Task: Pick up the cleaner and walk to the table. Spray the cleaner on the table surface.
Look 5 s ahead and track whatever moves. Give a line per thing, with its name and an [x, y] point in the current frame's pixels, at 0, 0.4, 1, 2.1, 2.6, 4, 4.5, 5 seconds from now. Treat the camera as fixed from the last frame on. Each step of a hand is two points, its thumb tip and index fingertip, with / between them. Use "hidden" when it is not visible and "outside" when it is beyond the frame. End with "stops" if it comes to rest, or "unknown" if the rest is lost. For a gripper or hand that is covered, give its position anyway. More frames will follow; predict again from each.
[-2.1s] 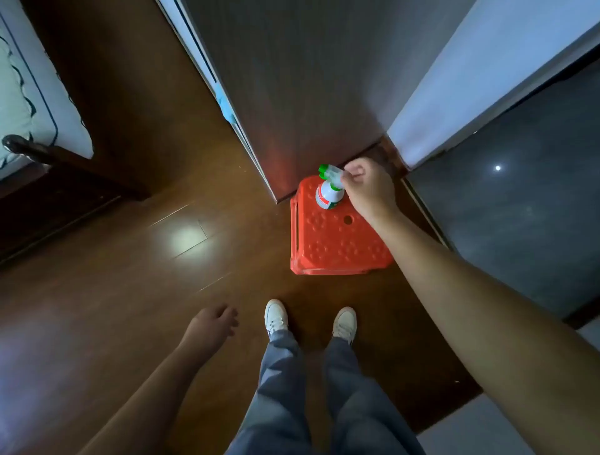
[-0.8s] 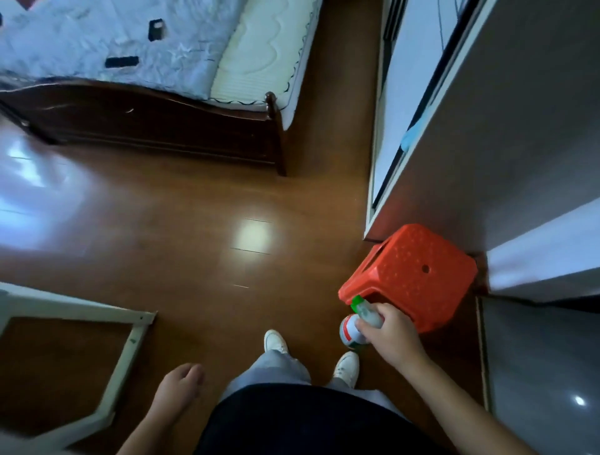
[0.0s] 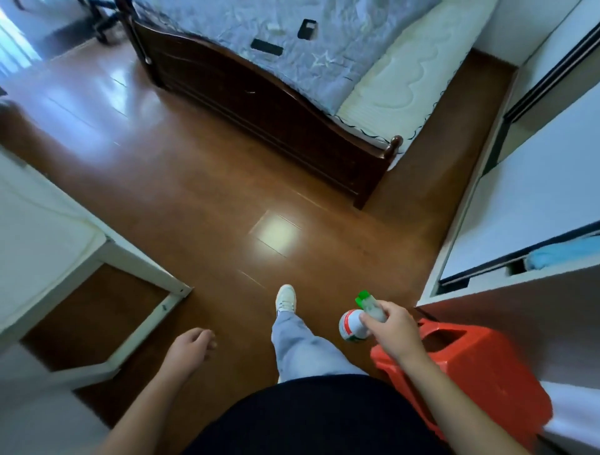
white and green spray bottle: [359, 319] [246, 223] [200, 129] [106, 13] outside outside outside outside
left hand: [211, 333]/[218, 339] [125, 329]/[139, 334] [119, 161]/[126, 167] [75, 118]/[84, 120] [9, 51]/[18, 55] outside outside outside
right hand: [362, 316]/[365, 313] [246, 221]/[249, 214] [199, 128]/[203, 122] [107, 8]/[107, 9] outside outside outside outside

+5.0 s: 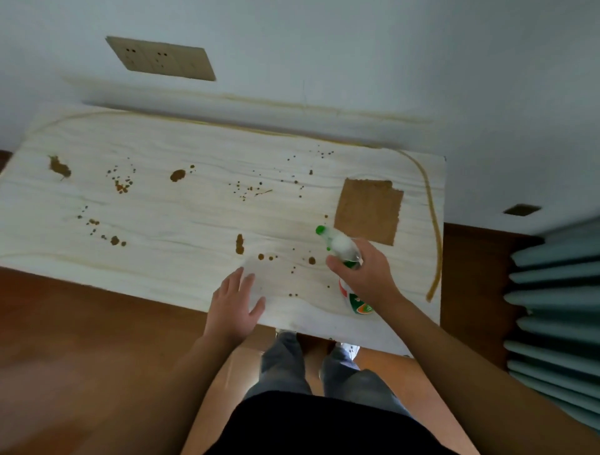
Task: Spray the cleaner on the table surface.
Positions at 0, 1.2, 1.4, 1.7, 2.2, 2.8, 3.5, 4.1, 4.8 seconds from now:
white and green spray bottle: [350, 277] [378, 294] [380, 296] [387, 292] [400, 309] [403, 308] [391, 262] [404, 266] [393, 266]
left hand: [264, 299]/[252, 276] [263, 312]/[255, 285] [263, 313]/[255, 285] [264, 310]/[256, 284] [264, 310]/[257, 283] [264, 310]/[256, 283] [265, 305]/[257, 283] stops
right hand: [328, 257]/[338, 249] [367, 238]/[367, 257] [371, 239]/[372, 261] [380, 236]/[376, 250] [393, 250]/[394, 270] [403, 250]/[399, 265] [385, 210]/[384, 226] [390, 210]/[393, 229] [366, 214]/[378, 213]

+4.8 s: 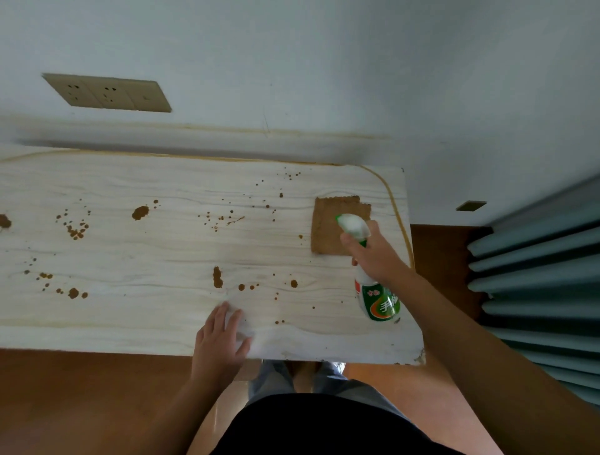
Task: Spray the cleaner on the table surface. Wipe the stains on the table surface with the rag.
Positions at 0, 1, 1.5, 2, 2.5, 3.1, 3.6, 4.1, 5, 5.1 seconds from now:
white and green spray bottle: [373, 280] [210, 198] [159, 165] [167, 167] stops
brown rag: [335, 225] [335, 225] [335, 225] [335, 225] [335, 225] [335, 225] [335, 225] [337, 225] [338, 244] [339, 245]
left hand: [251, 336]/[241, 312] [169, 278]/[160, 259] [168, 292]/[168, 273] [170, 291]/[169, 273] [181, 284]/[167, 267] [265, 316]/[251, 296] [258, 325]/[249, 308] [256, 331]/[249, 313] [256, 326]/[249, 304] [257, 312]/[250, 291]
right hand: [342, 234]/[353, 231] [186, 174]/[200, 159] [135, 146]/[146, 134] [182, 198]/[186, 195] [292, 292]/[287, 292] [359, 241]/[372, 234] [343, 223]/[351, 217] [347, 225]/[349, 222] [340, 263]/[335, 243] [338, 264]/[335, 243]

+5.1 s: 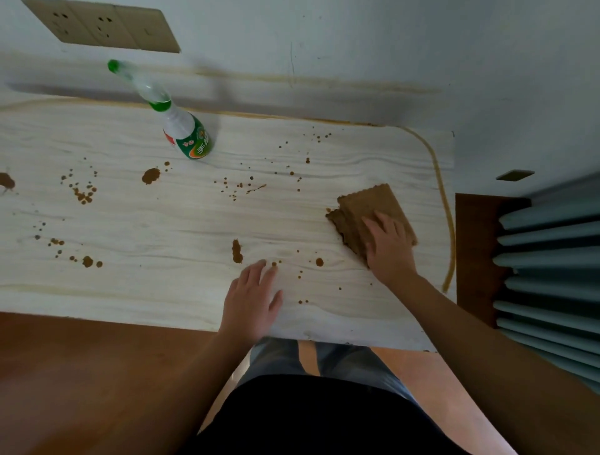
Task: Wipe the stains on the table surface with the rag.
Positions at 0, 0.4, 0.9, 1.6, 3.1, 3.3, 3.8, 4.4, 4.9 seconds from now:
brown rag: [371, 221] [371, 221] [346, 167] [342, 168] [369, 141] [402, 145] [413, 167] [419, 227] [425, 200]
left hand: [280, 293]/[273, 270] [287, 238]/[282, 217] [288, 238]/[283, 216] [287, 238]/[283, 216] [292, 236]/[283, 215] [292, 239]/[283, 217] [296, 236]/[284, 216] [319, 228]/[300, 208] [382, 252]/[373, 225]
right hand: [370, 243]/[367, 219] [368, 244]/[367, 219] [343, 186]/[341, 163] [330, 185]/[338, 158] [364, 154]/[368, 131] [392, 146]/[405, 124] [403, 185]/[416, 161] [405, 243]/[423, 218] [417, 221]/[430, 196]

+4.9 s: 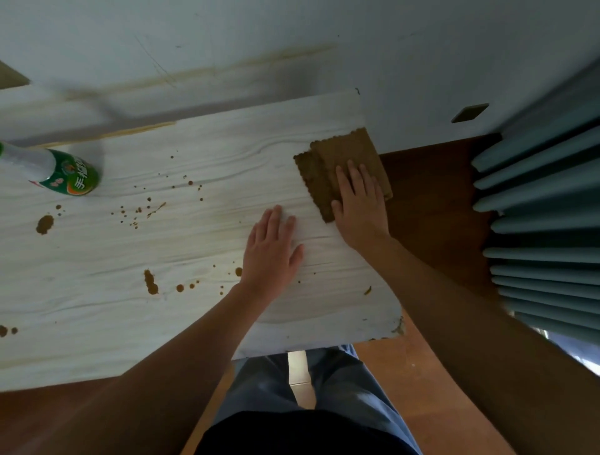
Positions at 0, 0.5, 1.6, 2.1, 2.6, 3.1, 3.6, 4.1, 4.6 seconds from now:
brown rag: [342, 174] [360, 244] [354, 238] [359, 249] [350, 291] [246, 261] [193, 268] [253, 237] [215, 270]
left hand: [301, 245]/[289, 217] [302, 245]/[287, 218] [299, 247]/[288, 216] [298, 249]/[288, 218] [260, 250]/[256, 225] [110, 302]/[106, 276] [104, 316]/[98, 291] [119, 295]/[111, 267] [124, 292]/[108, 264]
right hand: [336, 200]/[344, 168] [359, 268]/[366, 240] [353, 249]/[357, 219] [362, 269]/[366, 242] [337, 316]/[349, 289] [236, 282]/[244, 252] [197, 288]/[195, 256] [246, 268]/[254, 236] [216, 290]/[215, 255]

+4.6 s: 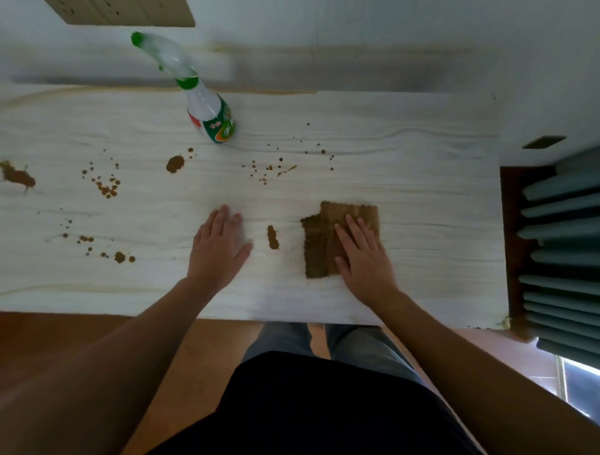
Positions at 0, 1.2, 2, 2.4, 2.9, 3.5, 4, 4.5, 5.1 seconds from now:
brown rag: [339, 237] [319, 123] [298, 187] [292, 139] [271, 188] [257, 150] [317, 185] [326, 246] [367, 194]
right hand: [338, 256]/[342, 224] [307, 135]/[316, 107] [297, 211]/[296, 184] [285, 155]/[287, 128] [276, 209]/[267, 186] [257, 167]/[247, 137] [324, 208]/[317, 179] [327, 264]/[330, 233] [370, 223]/[370, 184]

